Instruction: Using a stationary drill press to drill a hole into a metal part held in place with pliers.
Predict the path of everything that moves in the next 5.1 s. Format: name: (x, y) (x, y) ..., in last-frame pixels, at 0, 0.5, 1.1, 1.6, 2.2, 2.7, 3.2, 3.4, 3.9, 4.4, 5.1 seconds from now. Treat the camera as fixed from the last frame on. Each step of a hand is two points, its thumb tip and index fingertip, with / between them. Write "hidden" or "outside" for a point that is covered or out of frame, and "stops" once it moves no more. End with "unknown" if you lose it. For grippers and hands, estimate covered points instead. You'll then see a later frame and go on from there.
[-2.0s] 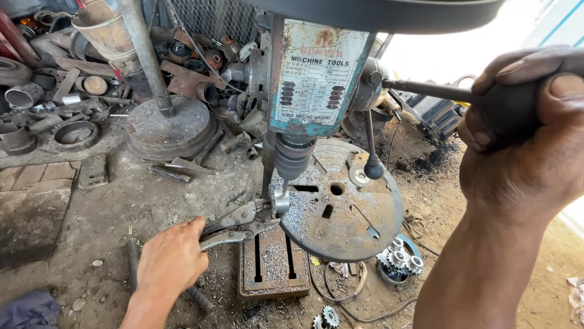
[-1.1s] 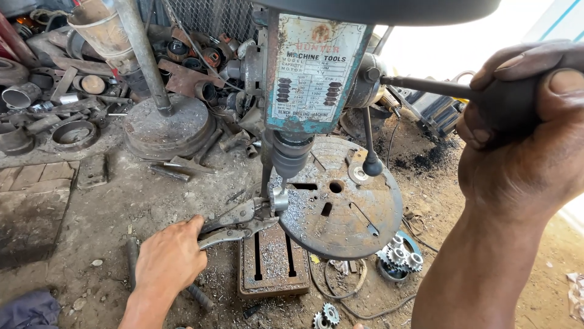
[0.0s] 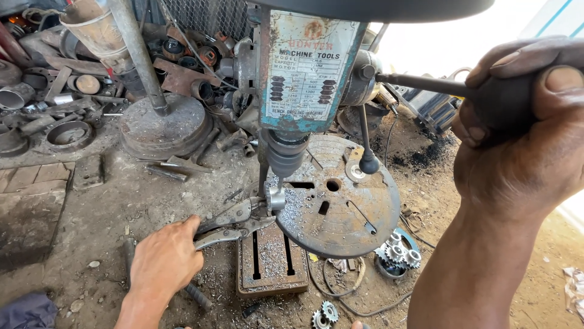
left hand: (185, 252)/(195, 223) (183, 253)/(195, 223) (184, 252)/(193, 227) (186, 251)/(194, 222) (186, 251)/(194, 224) (187, 249)/(194, 223) (187, 250)/(195, 220) (186, 250)/(193, 233) (185, 250)/(193, 237) (187, 250)/(195, 222) (186, 248)/(194, 229)
right hand: (551, 73)/(505, 75) (552, 73)/(507, 74) (549, 74)/(506, 76) (546, 76)/(504, 77) (544, 80)/(503, 79) (545, 79)/(503, 80) (538, 79)/(503, 85) (533, 78)/(504, 81) (533, 81)/(503, 82) (527, 84)/(502, 81) (522, 90)/(500, 81)

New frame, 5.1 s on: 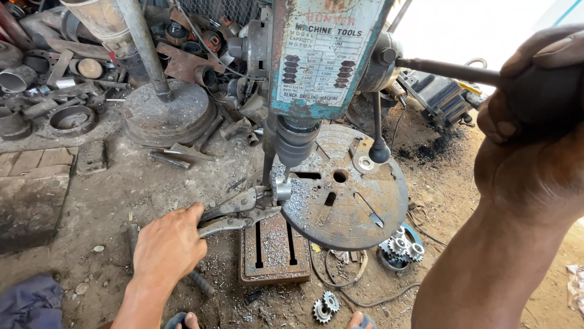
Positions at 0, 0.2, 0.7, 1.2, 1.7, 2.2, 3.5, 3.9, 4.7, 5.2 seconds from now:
right hand: (571, 73)/(542, 64) (571, 77)/(541, 65) (575, 80)/(538, 67) (572, 82)/(539, 65) (568, 82)/(537, 68) (570, 81)/(542, 68) (567, 88)/(539, 71) (569, 87)/(537, 71) (572, 89)/(532, 72) (563, 90)/(532, 74)

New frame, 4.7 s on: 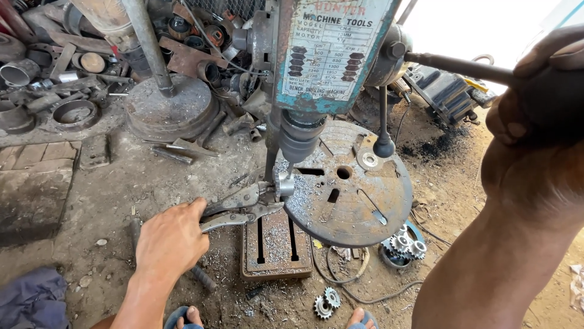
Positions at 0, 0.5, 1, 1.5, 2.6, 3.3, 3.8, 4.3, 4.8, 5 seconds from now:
right hand: outside/(550, 65) (583, 83)/(549, 67) outside/(552, 67) (583, 93)/(551, 65) (583, 94)/(547, 65) outside/(548, 64) (580, 93)/(548, 69) (580, 96)/(546, 69) (581, 104)/(544, 69) (582, 101)/(543, 71)

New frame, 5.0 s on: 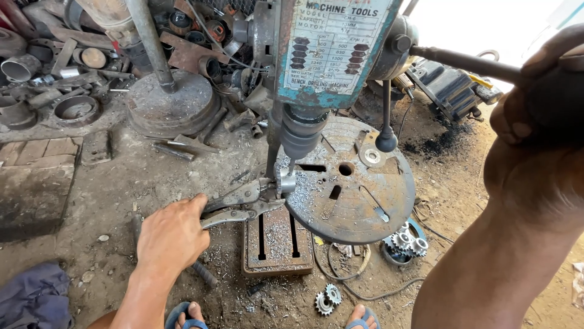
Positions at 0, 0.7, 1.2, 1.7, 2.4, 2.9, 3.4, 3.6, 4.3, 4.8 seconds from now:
left hand: (195, 229)/(203, 200) (191, 228)/(200, 212) (192, 230)/(201, 203) stops
right hand: outside/(555, 65) outside/(554, 64) outside/(556, 62) outside/(554, 64) outside/(542, 71) outside/(545, 70) outside/(541, 75) outside/(544, 74) outside/(553, 68) (583, 104)/(543, 75)

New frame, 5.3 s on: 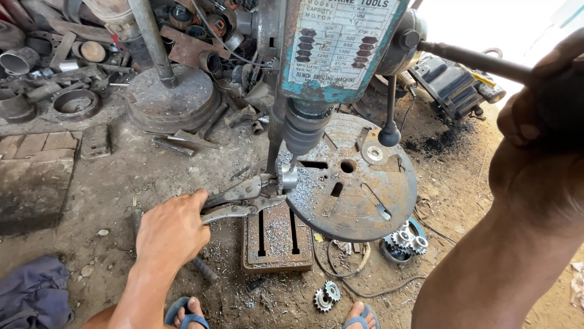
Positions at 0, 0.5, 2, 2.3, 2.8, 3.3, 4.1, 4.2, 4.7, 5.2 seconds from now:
right hand: outside/(552, 73) outside/(552, 71) outside/(549, 74) outside/(549, 74) outside/(546, 76) (583, 94)/(550, 75) (583, 100)/(552, 76) outside/(549, 75) (582, 100)/(552, 77) (579, 105)/(551, 78)

